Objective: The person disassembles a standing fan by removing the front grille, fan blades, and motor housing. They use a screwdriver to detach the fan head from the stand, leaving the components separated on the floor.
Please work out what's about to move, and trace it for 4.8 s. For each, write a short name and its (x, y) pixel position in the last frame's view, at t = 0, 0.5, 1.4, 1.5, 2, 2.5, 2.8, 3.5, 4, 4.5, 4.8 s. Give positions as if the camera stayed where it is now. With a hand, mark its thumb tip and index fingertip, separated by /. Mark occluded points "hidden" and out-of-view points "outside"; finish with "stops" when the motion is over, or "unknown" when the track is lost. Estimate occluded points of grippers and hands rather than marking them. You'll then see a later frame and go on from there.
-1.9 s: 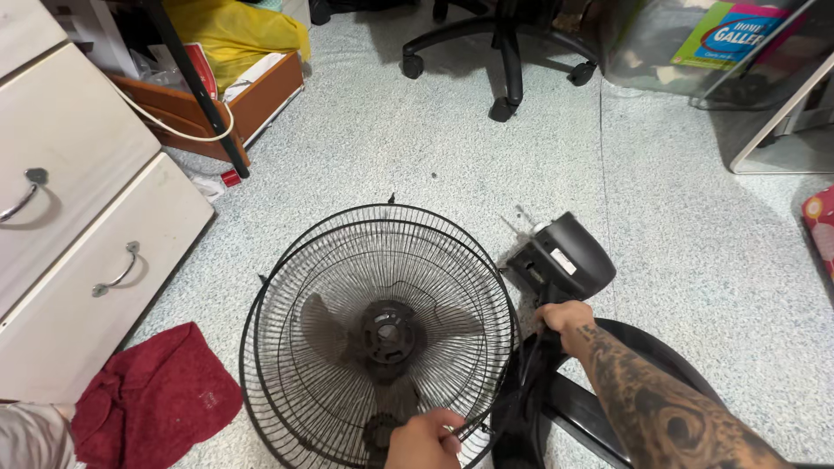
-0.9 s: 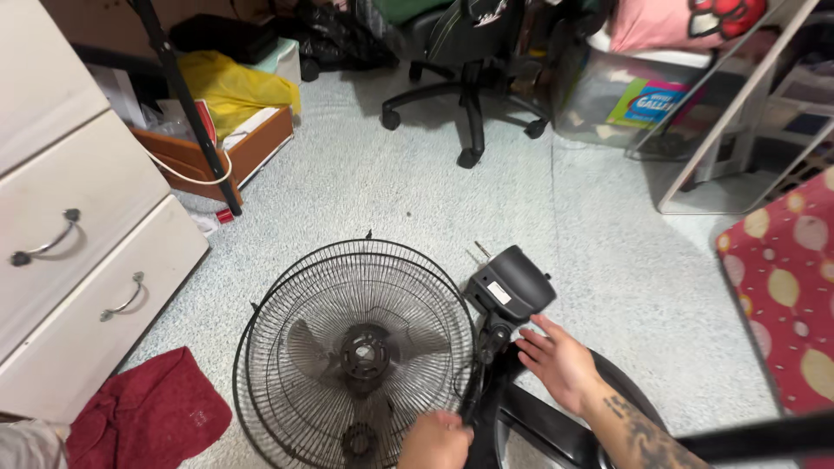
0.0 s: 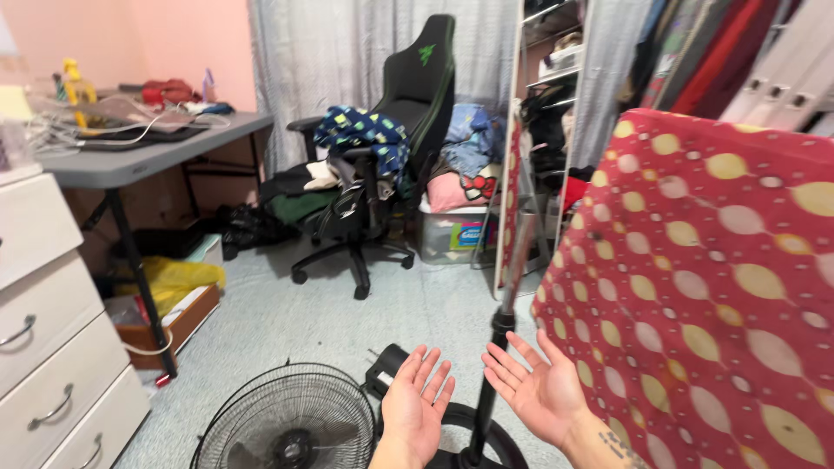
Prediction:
black fan stand with round base: (482, 417) (482, 417) (482, 417) (482, 417) (482, 417) (482, 417) (482, 417) (482, 417) (482, 417) (491, 365) (497, 359)
orange-handled screwdriver: hidden outside outside outside outside (531, 417) (517, 418) (505, 411) (509, 393) (514, 371) (517, 360)
left hand: (413, 357)/(423, 348) (454, 366)/(461, 358) (463, 378)/(466, 373) (464, 378)/(467, 375) (454, 369)/(459, 365) (462, 374)/(465, 370) (453, 378)/(456, 376) (455, 379)/(458, 377) (452, 382)/(454, 379) (463, 383)/(463, 380) (475, 387)/(474, 382)
right hand: (542, 332)/(507, 335) (542, 362)/(514, 367) outside outside outside (523, 425)/(521, 418) (487, 430)/(509, 424) (478, 416)/(501, 416) (473, 427)/(496, 399) (478, 387)/(505, 370) (486, 379)/(505, 361)

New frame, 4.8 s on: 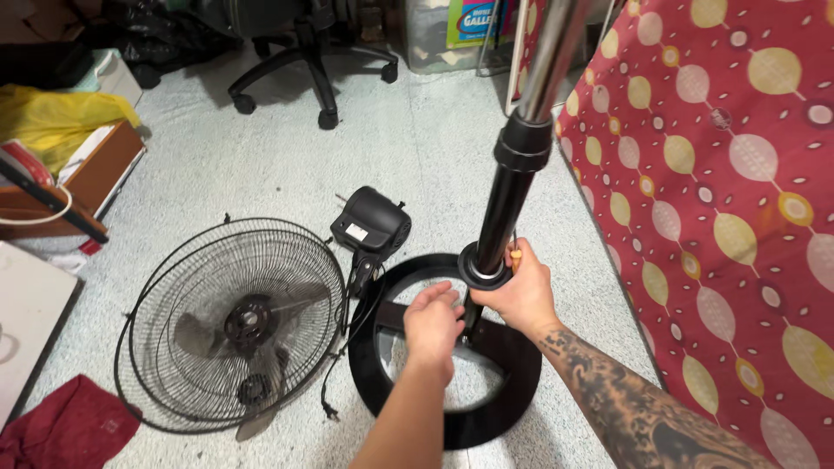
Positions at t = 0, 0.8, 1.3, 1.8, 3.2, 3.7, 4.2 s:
black fan stand with round base: (486, 267) (525, 266) (514, 214) (475, 212) (405, 256) (351, 200) (259, 226)
orange-handled screwdriver: (516, 254) (564, 239) (593, 99) (599, 147) (598, 264) (608, 178) (572, 173)
left hand: (454, 294)/(454, 284) (533, 315)/(531, 304) (543, 263)/(523, 284) (532, 257)/(509, 274) (512, 214)/(501, 247) (475, 150)/(464, 186) (441, 142)/(435, 168)
right hand: (470, 285)/(499, 257) (508, 298)/(551, 254) (499, 172)/(566, 125) (520, 199)/(576, 173) (603, 270)/(592, 263) (623, 173)/(599, 165) (586, 159)/(556, 152)

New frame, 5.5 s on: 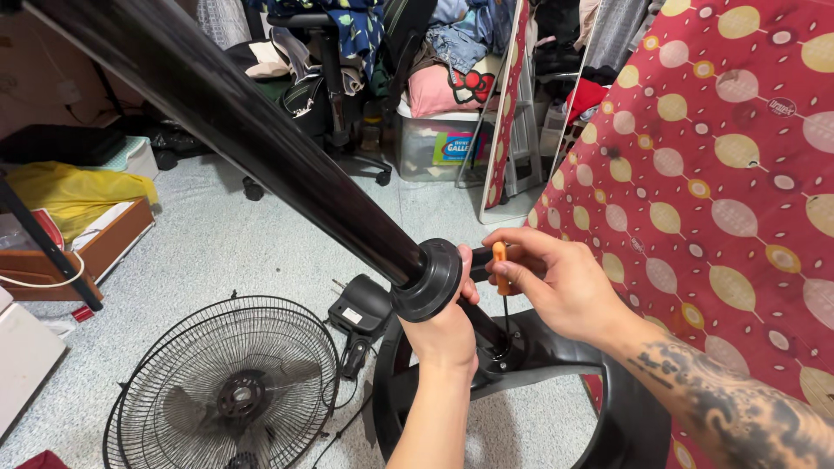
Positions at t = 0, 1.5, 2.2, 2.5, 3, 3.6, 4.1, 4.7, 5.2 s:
black fan stand with round base: (425, 279) (424, 280) (424, 279) (422, 276) (426, 275) (433, 278) (431, 277) (427, 291) (421, 295)
orange-handled screwdriver: (502, 276) (497, 297) (495, 294) (499, 289) (501, 292) (510, 293) (506, 292) (501, 303) (498, 301)
left hand: (464, 252)/(464, 265) (463, 254)/(460, 259) (462, 252)/(461, 261) (461, 246)/(459, 257) (467, 243)/(464, 257) (475, 245)/(468, 263) (468, 247)/(465, 263) (466, 267)/(457, 284) (460, 268)/(455, 288)
right hand: (502, 267)/(490, 245) (487, 285)/(470, 267) (490, 278)/(466, 257) (484, 280)/(480, 257) (494, 278)/(478, 258) (497, 284)/(496, 256) (498, 290)/(491, 262) (499, 289)/(491, 269) (488, 308)/(487, 279)

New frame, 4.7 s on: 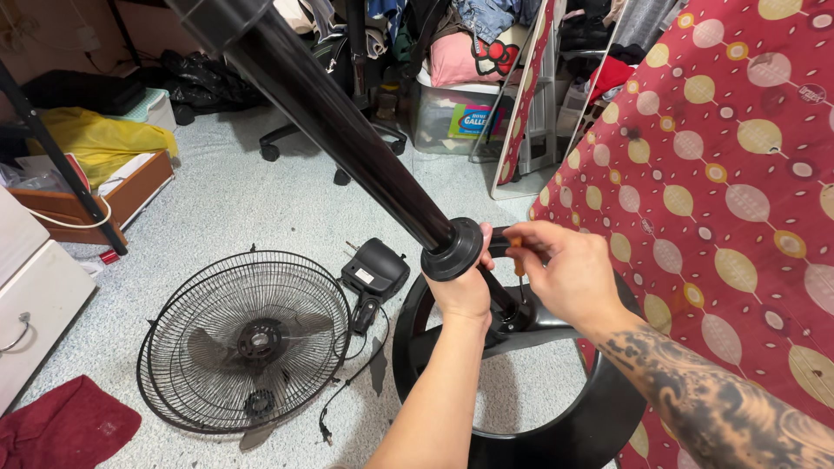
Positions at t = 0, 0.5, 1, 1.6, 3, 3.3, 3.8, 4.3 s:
right hand: (516, 250)/(511, 231) (507, 265)/(508, 238) (522, 256)/(502, 237) (516, 262)/(498, 244) (513, 252)/(492, 235) (505, 258)/(488, 240) (512, 253)/(500, 231) (506, 263)/(496, 243)

